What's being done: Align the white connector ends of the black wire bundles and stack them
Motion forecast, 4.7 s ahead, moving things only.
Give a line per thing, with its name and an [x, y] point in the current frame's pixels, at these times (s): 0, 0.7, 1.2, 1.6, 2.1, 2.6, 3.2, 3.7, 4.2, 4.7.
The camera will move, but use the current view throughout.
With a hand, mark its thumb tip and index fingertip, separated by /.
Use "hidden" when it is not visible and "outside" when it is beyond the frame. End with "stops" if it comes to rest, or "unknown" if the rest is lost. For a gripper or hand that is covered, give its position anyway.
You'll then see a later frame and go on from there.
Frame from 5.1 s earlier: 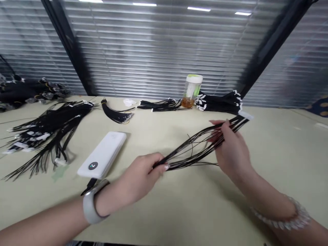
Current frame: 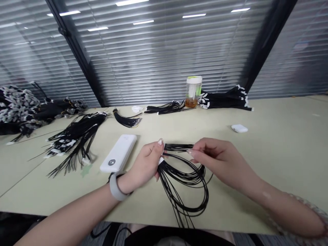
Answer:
black wire bundle with white connectors: [183, 174] [184, 179] [184, 186] [178, 167] [176, 157] [175, 153] [181, 159] [181, 160] [185, 171] [186, 183]
left hand: [165, 141]/[166, 161] [168, 146]/[169, 165] [173, 151]/[169, 171] [163, 139]/[165, 156] [159, 135]/[163, 148] [157, 135]/[160, 149] [164, 139]/[164, 153] [163, 138]/[164, 152] [166, 146]/[163, 161] [171, 153]/[164, 168]
right hand: [191, 152]/[196, 161] [187, 160]/[184, 165] [181, 165]/[181, 171] [185, 158]/[186, 147] [182, 174]/[194, 185] [183, 167]/[180, 170] [183, 169]/[182, 173] [224, 129]/[218, 121] [191, 155]/[189, 160] [184, 164]/[188, 173]

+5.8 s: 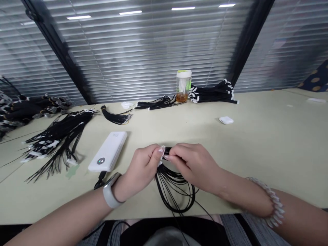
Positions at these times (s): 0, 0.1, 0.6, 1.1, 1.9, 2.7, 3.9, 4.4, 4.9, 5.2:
black wire bundle with white connectors: [175, 178] [174, 178] [171, 160] [170, 165] [170, 157] [176, 163] [173, 167] [175, 167] [164, 149] [169, 159]
left hand: [163, 149]/[156, 163] [163, 148]/[156, 162] [155, 134]/[156, 151] [154, 134]/[155, 149] [152, 132]/[152, 149] [156, 141]/[153, 155] [157, 141]/[153, 154] [158, 141]/[153, 155] [146, 128]/[148, 143] [151, 132]/[151, 148]
right hand: [170, 157]/[175, 164] [170, 155]/[174, 162] [181, 147]/[181, 149] [181, 151]/[180, 150] [177, 170]/[192, 179] [166, 167]/[169, 180] [163, 175]/[161, 176] [170, 172]/[170, 177] [196, 144]/[194, 150] [191, 136]/[181, 129]

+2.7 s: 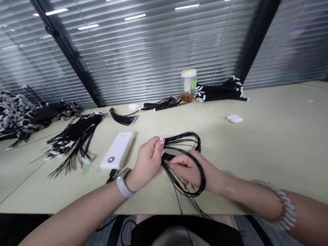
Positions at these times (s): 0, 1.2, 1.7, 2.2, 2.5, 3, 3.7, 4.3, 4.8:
black wire bundle with white connectors: [182, 162] [179, 165] [182, 166] [170, 148] [175, 157] [176, 163] [176, 162] [179, 170] [181, 179]
left hand: [162, 140]/[160, 154] [163, 140]/[159, 153] [164, 141]/[160, 154] [152, 128]/[154, 143] [157, 132]/[158, 147] [155, 133]/[158, 149] [156, 133]/[157, 150] [164, 140]/[159, 157] [170, 148]/[162, 163]
right hand: [173, 166]/[176, 179] [170, 174]/[167, 174] [177, 171]/[176, 175] [202, 143]/[200, 149] [197, 135]/[187, 128] [185, 144]/[187, 151] [188, 147]/[185, 152] [181, 153]/[179, 157] [178, 157]/[179, 162]

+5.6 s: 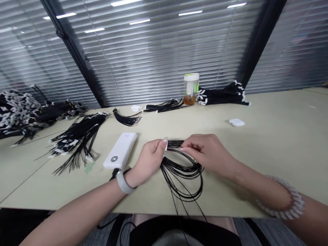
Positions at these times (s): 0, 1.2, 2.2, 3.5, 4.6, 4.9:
black wire bundle with white connectors: [182, 169] [180, 154] [184, 167] [183, 169] [182, 172] [182, 175]
left hand: [169, 139]/[166, 154] [161, 133]/[160, 147] [166, 140]/[163, 154] [168, 141]/[165, 155] [169, 142]/[165, 157] [170, 145]/[166, 159]
right hand: [183, 149]/[184, 154] [204, 132]/[201, 132] [187, 149]/[191, 157] [188, 146]/[193, 154] [182, 152]/[184, 157] [179, 154]/[184, 159]

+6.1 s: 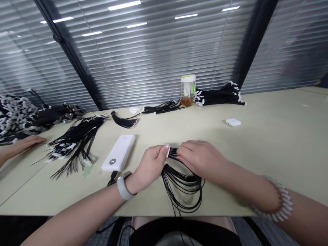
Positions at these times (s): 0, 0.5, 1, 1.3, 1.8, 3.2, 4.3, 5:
black wire bundle with white connectors: [181, 178] [181, 179] [178, 169] [176, 163] [178, 158] [172, 142] [175, 154] [177, 161]
left hand: [170, 145]/[165, 160] [169, 145]/[165, 160] [169, 144]/[163, 156] [164, 138]/[159, 152] [160, 135]/[157, 151] [155, 131]/[159, 140] [154, 131]/[154, 147] [158, 135]/[158, 152]
right hand: [179, 155]/[183, 159] [178, 156]/[183, 160] [185, 154]/[182, 150] [181, 162]/[196, 170] [176, 183]/[192, 187] [188, 163]/[192, 169] [208, 116]/[202, 114] [185, 142]/[187, 148]

